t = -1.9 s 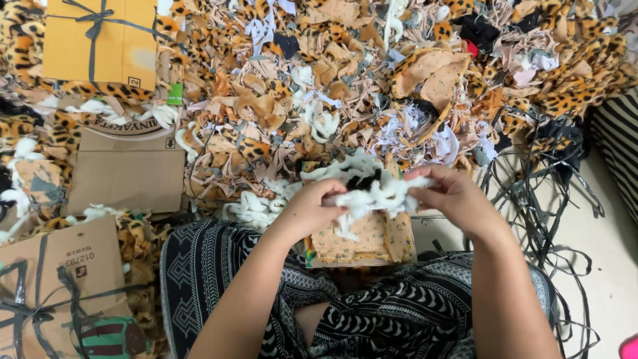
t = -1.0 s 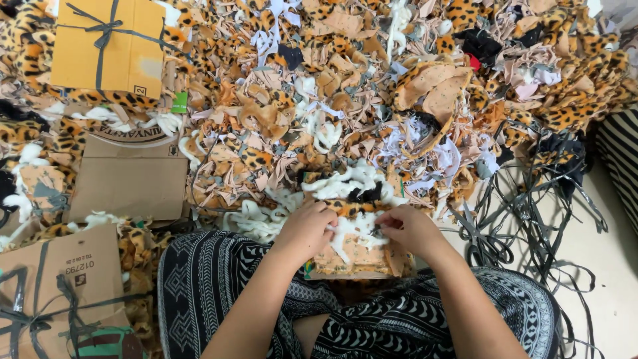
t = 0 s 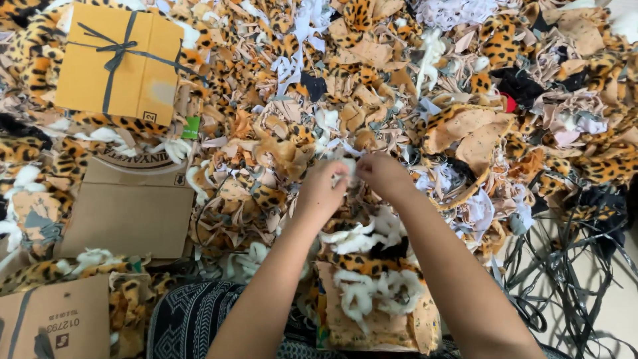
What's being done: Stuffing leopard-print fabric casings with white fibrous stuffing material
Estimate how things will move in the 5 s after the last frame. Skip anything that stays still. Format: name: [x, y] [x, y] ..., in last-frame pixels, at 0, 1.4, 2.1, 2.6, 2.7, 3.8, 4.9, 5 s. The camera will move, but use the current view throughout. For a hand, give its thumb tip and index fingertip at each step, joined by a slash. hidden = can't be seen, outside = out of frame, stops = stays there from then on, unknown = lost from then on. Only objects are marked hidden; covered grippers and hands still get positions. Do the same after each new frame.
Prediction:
long white fluffy fabric strip: [344, 170] [420, 245] [443, 280] [431, 282] [429, 283] [444, 305] [404, 308] [402, 305]
left hand: [347, 180]/[349, 175] [417, 271]/[410, 255] [441, 311]/[427, 294] [415, 306]/[422, 277] [405, 294]/[418, 270] [429, 326]/[442, 321] [356, 312]/[358, 320] [373, 320]/[372, 316]
right hand: [359, 172]/[356, 168] [435, 268]/[433, 240] [456, 279]/[456, 270] [454, 290]/[457, 274] [454, 292]/[455, 277] [471, 285]/[446, 298] [448, 308]/[433, 296] [445, 310]/[431, 300]

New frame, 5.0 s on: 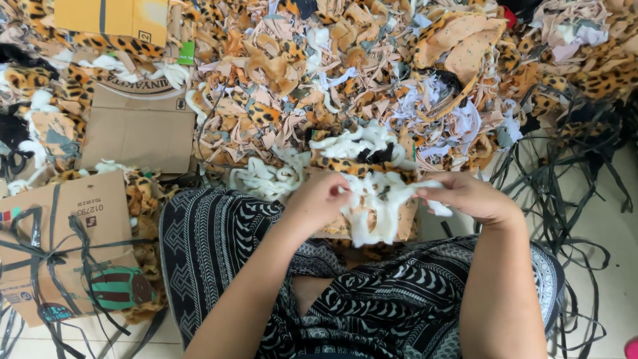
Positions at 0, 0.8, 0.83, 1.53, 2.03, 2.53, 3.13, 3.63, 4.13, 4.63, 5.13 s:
long white fluffy fabric strip: [387, 204] [402, 189] [402, 189] [376, 193] [367, 187] stops
short leopard-print fabric strip: hidden hidden hidden hidden hidden [363, 43] [382, 1] [375, 178] [382, 198] [373, 204] [366, 210]
left hand: [353, 199]/[354, 199] [359, 199]/[363, 196] [361, 201]/[365, 198] [344, 192]/[347, 180] [374, 172]/[374, 170] [355, 64]/[355, 46] [386, 18]/outside [347, 171]/[345, 172] [343, 212]/[336, 204] [337, 196]/[340, 196] [344, 204]/[342, 203]
right hand: [421, 197]/[410, 193] [455, 183]/[453, 197] [456, 184]/[457, 200] [395, 191]/[398, 191] [386, 194]/[389, 203] [363, 54]/[364, 44] [384, 6]/outside [421, 186]/[405, 185] [428, 217]/[413, 194] [412, 210]/[407, 210] [389, 214]/[385, 209]

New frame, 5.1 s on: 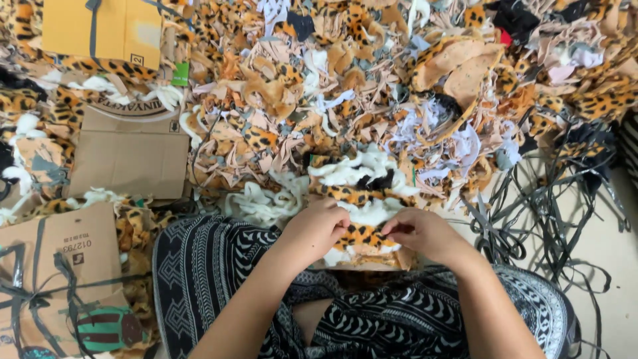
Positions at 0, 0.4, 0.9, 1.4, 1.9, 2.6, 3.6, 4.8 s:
thin tan fabric strip: hidden [341, 49] [344, 56] [409, 22] [445, 13] [441, 153] [383, 182] [360, 185]
left hand: [343, 232]/[341, 231] [359, 153]/[363, 151] [347, 79]/[356, 88] [401, 81]/[409, 80] outside [448, 147]/[457, 101] [345, 183]/[350, 179] [331, 172]/[333, 170]
right hand: [389, 240]/[385, 236] [368, 161]/[363, 156] [358, 82]/[354, 67] [427, 54]/[433, 10] [373, 144]/[378, 106] [458, 112]/[451, 110] [402, 190]/[396, 178] [392, 185]/[391, 177]

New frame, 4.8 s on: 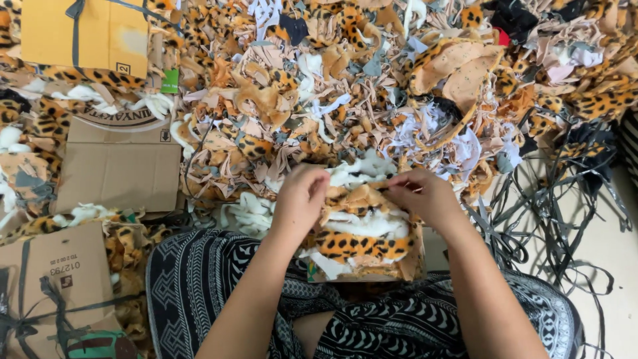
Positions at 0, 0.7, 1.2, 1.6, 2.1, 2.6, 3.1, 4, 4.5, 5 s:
wide tan plush fabric strip: [261, 102] [328, 92] [413, 110] [469, 146] [423, 179] [432, 210] [447, 195] [371, 208] [375, 208] [371, 205]
left hand: [327, 183]/[329, 181] [327, 88]/[328, 78] [437, 112]/[447, 100] [481, 155]/[498, 146] [408, 180]/[403, 171] [445, 186]/[462, 194] [404, 177]/[402, 162] [326, 211]/[329, 205] [334, 209]/[336, 200] [349, 208]/[348, 205]
right hand: [390, 195]/[389, 186] [318, 135]/[327, 67] [409, 138]/[428, 73] [422, 166]/[416, 150] [406, 221]/[410, 178] [455, 201]/[433, 191] [441, 207]/[421, 173] [414, 210]/[411, 202] [414, 208]/[412, 200] [392, 205]/[392, 198]

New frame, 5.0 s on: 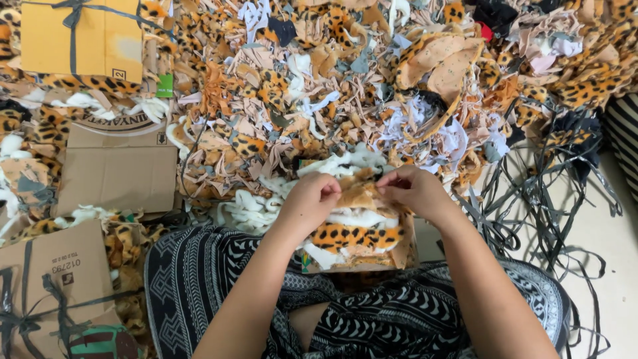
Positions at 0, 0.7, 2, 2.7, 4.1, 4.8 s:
small tan plush fabric strip: hidden [322, 57] [410, 102] [383, 207] [361, 255] [363, 256]
left hand: [338, 199]/[338, 196] [310, 109]/[314, 104] [396, 133]/[398, 125] [348, 217]/[364, 214] [354, 268]/[340, 261] [345, 255]/[345, 256]
right hand: [380, 194]/[381, 187] [338, 97]/[325, 88] [448, 102]/[435, 79] [427, 199]/[424, 173] [382, 263]/[375, 253] [378, 282]/[382, 254]

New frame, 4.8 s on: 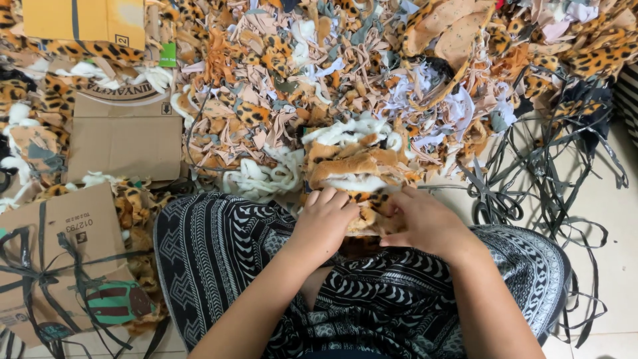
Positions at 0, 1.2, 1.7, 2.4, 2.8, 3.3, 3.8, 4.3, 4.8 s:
small tan plush fabric strip: [369, 217] [355, 220] stops
large leopard-print fabric piece with tan backing: [447, 26] [447, 26] [447, 24] [523, 10] [545, 5] [479, 99] [379, 222] [365, 147] [358, 145]
left hand: [351, 217]/[351, 218] [346, 171]/[340, 141] [374, 138]/[374, 122] [428, 113]/[428, 105] [443, 95]/[474, 80] [453, 114]/[498, 78] [380, 212]/[384, 196] [336, 134]/[336, 122] [313, 120]/[312, 115]
right hand: [383, 243]/[388, 217] [349, 169]/[358, 140] [451, 78]/[457, 65] outside outside [632, 84]/outside [398, 183]/[390, 193] [408, 127]/[406, 121] [401, 123]/[403, 116]

